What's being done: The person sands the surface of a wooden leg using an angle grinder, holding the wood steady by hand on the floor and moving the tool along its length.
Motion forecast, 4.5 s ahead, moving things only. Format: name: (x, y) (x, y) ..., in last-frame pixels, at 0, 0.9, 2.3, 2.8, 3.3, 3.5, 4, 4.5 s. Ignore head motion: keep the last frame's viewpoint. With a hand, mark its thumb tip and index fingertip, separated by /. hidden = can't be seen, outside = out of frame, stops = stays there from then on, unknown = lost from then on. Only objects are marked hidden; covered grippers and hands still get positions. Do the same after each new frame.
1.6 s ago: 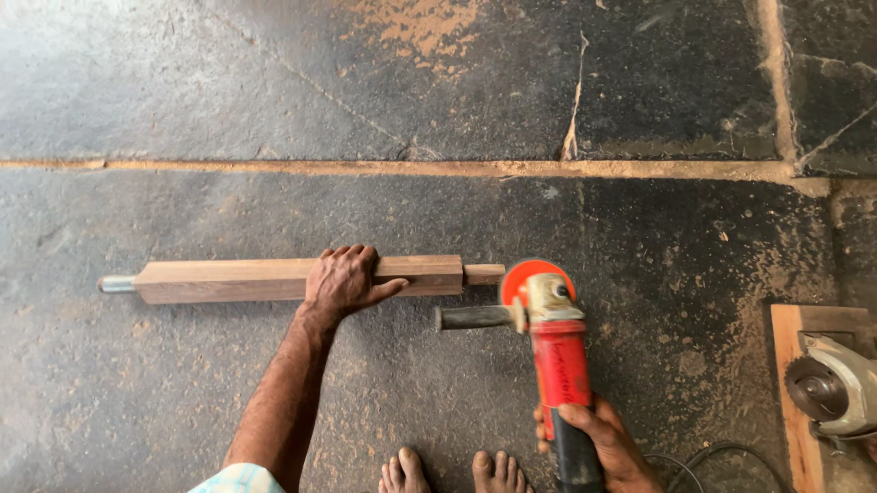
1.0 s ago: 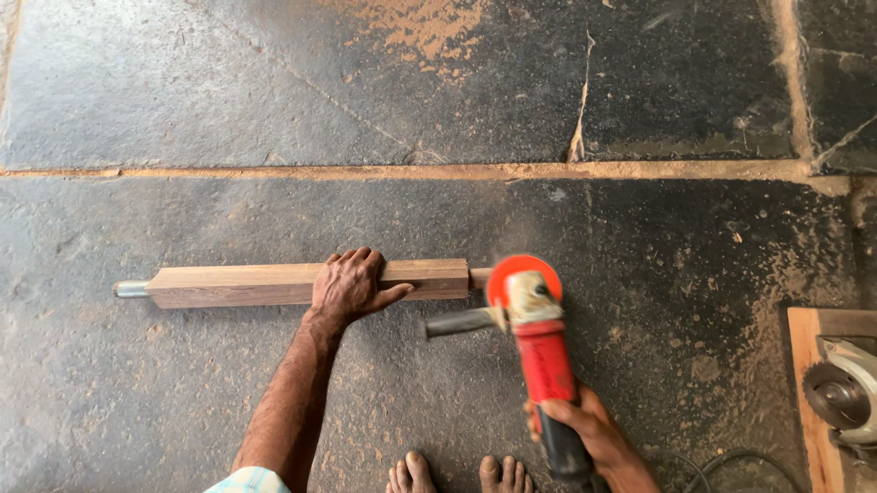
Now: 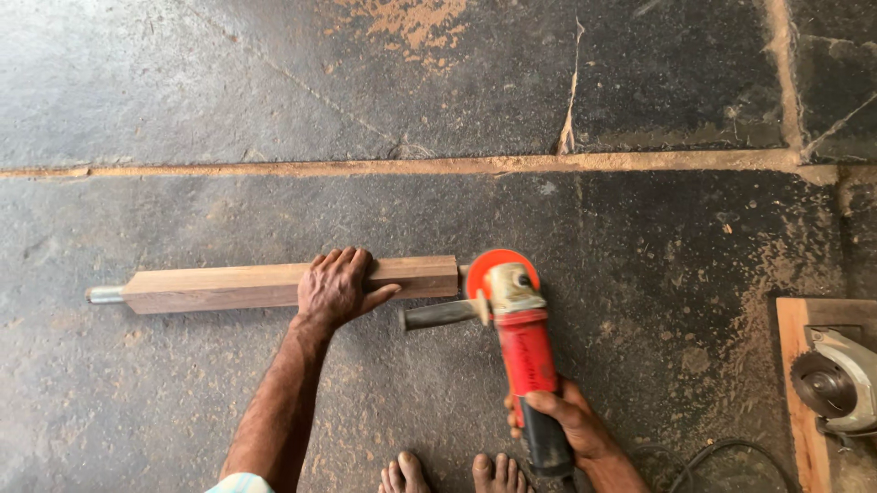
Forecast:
wooden furniture leg: (293, 285) (292, 283) (291, 296) (293, 300) (291, 303) (295, 302) (294, 285) (297, 281)
red angle grinder: (526, 348) (518, 351) (525, 377) (535, 370) (541, 382) (540, 382) (534, 367) (518, 361)
left hand: (396, 289)/(366, 264) (398, 286)/(371, 270) (395, 313)/(377, 276) (396, 321)/(377, 278) (395, 328)/(376, 281) (398, 329)/(377, 278) (401, 304)/(367, 270) (403, 300)/(367, 267)
right hand: (535, 396)/(517, 384) (523, 399)/(509, 390) (534, 432)/(520, 422) (544, 425)/(525, 419) (548, 437)/(529, 429) (550, 433)/(529, 434) (540, 419)/(525, 400) (525, 407)/(512, 390)

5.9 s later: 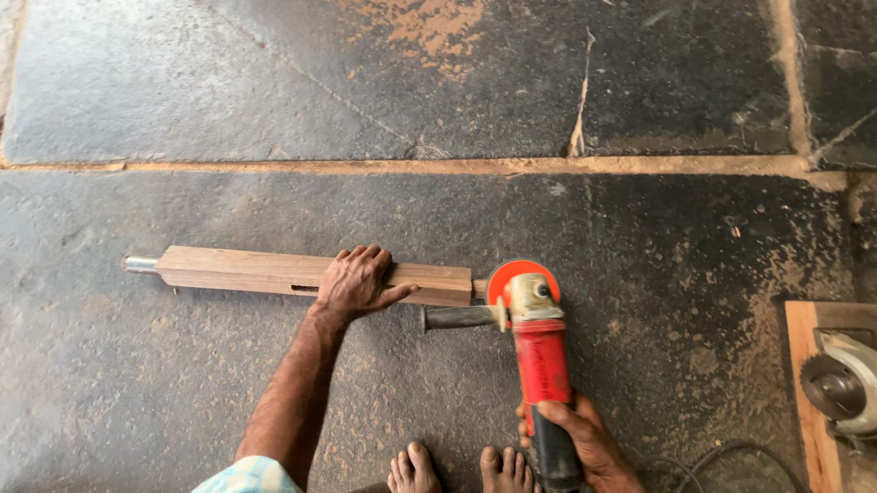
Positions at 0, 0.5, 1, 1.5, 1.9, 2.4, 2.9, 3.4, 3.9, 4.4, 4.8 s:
wooden furniture leg: (315, 277) (309, 281) (350, 290) (279, 298) (311, 299) (311, 297) (311, 296) (311, 299) (311, 294) (312, 286) (311, 285)
red angle grinder: (543, 359) (552, 369) (551, 358) (550, 346) (543, 371) (544, 381) (557, 377) (535, 365) (540, 370) (545, 363) (528, 352)
left hand: (413, 288)/(382, 271) (410, 297)/(379, 271) (421, 316)/(393, 284) (378, 308)/(349, 276) (418, 318)/(387, 281) (415, 311)/(383, 283) (415, 310)/(383, 282) (416, 318)/(383, 285) (413, 303)/(381, 280) (412, 288)/(383, 271) (412, 289)/(383, 270)

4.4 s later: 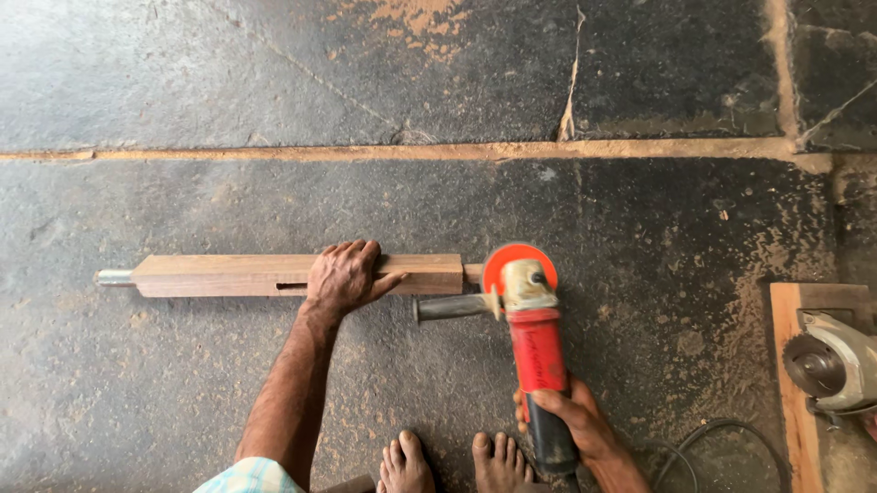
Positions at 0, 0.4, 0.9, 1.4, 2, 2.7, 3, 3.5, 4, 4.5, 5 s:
red angle grinder: (537, 348) (521, 338) (542, 345) (533, 342) (540, 349) (574, 358) (523, 333) (562, 352) (558, 346) (522, 337) (530, 330)
right hand: (540, 392)/(526, 377) (526, 381)/(512, 371) (545, 392)/(529, 376) (537, 390)/(523, 374) (545, 393)/(528, 379) (570, 403)/(554, 386) (529, 376)/(517, 360) (560, 395)/(547, 376) (562, 391)/(547, 377) (531, 382)/(517, 374) (535, 378)/(523, 361)

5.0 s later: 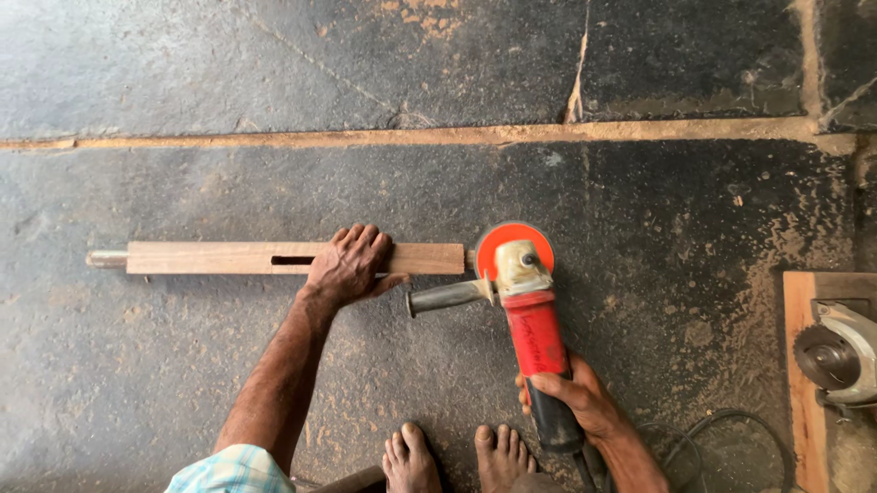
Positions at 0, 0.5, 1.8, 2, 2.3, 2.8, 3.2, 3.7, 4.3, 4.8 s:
red angle grinder: (534, 327) (546, 346) (566, 339) (532, 322) (551, 333) (541, 333) (539, 331) (545, 332) (537, 317) (530, 325)
left hand: (405, 280)/(380, 245) (404, 275)/(379, 244) (404, 265)/(377, 235) (406, 263)/(378, 232) (406, 260)/(377, 233) (406, 261)/(378, 232) (409, 272)/(380, 239) (408, 280)/(382, 244) (407, 281)/(386, 244) (408, 270)/(378, 237)
right hand: (539, 378)/(527, 358) (550, 394)/(537, 373) (567, 386)/(545, 371) (538, 370)/(521, 353) (557, 383)/(539, 363) (551, 384)/(531, 368) (548, 380)/(528, 367) (549, 379)/(533, 364) (544, 366)/(532, 350) (540, 373)/(526, 356)

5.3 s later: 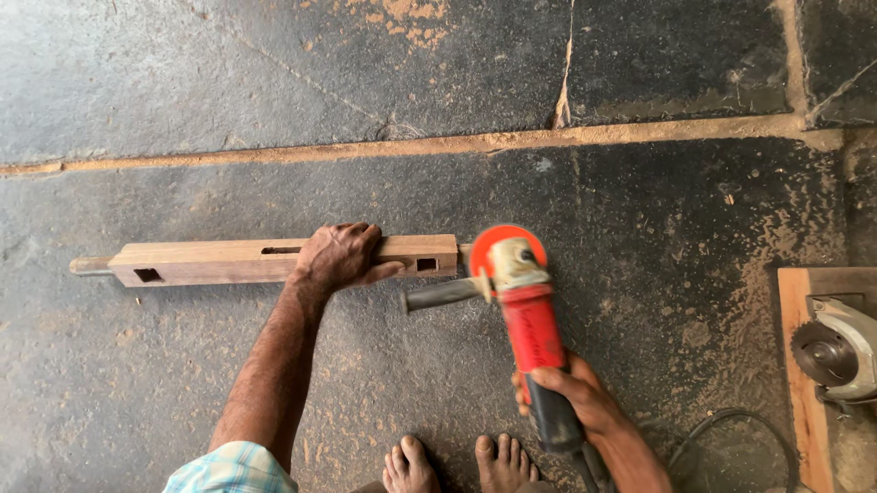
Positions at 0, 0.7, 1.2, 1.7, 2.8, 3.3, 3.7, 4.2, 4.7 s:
red angle grinder: (530, 325) (557, 340) (590, 358) (530, 338) (536, 336) (524, 323) (572, 335) (542, 330) (532, 327)
left hand: (400, 267)/(369, 241) (400, 279)/(379, 232) (403, 287)/(384, 241) (408, 294)/(385, 251) (409, 273)/(383, 245) (410, 267)/(385, 240) (409, 261)/(383, 239) (410, 257)/(382, 236) (407, 254)/(384, 230)
right hand: (541, 376)/(526, 356) (564, 387)/(542, 370) (590, 407)/(569, 391) (537, 384)/(523, 367) (543, 383)/(527, 364) (530, 369)/(516, 351) (572, 384)/(556, 366) (548, 378)/(531, 358) (542, 373)/(526, 355)

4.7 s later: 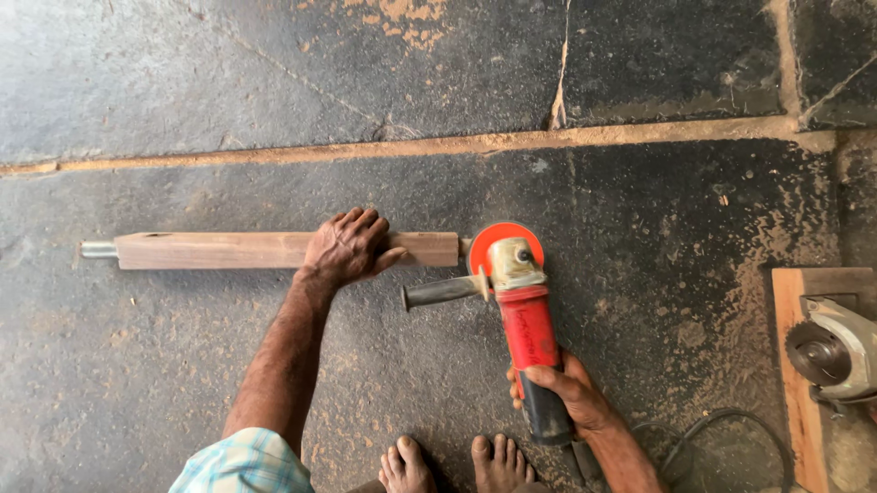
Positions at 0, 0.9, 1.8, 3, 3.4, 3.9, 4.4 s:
wooden furniture leg: (288, 251) (295, 268) (289, 263) (290, 258) (293, 256) (292, 266) (292, 273)
red angle grinder: (528, 326) (525, 325) (572, 334) (556, 354) (521, 329) (553, 355) (553, 354)
left hand: (403, 254)/(380, 230) (406, 285)/(385, 245) (405, 269)/(376, 244) (406, 267)/(370, 248) (408, 267)/(370, 248) (408, 282)/(378, 248) (407, 295)/(383, 254)
right hand: (538, 372)/(521, 355) (531, 369)/(519, 348) (575, 378)/(554, 364) (556, 399)/(538, 377) (525, 376)/(515, 352) (553, 402)/(540, 379) (560, 405)/(544, 387)

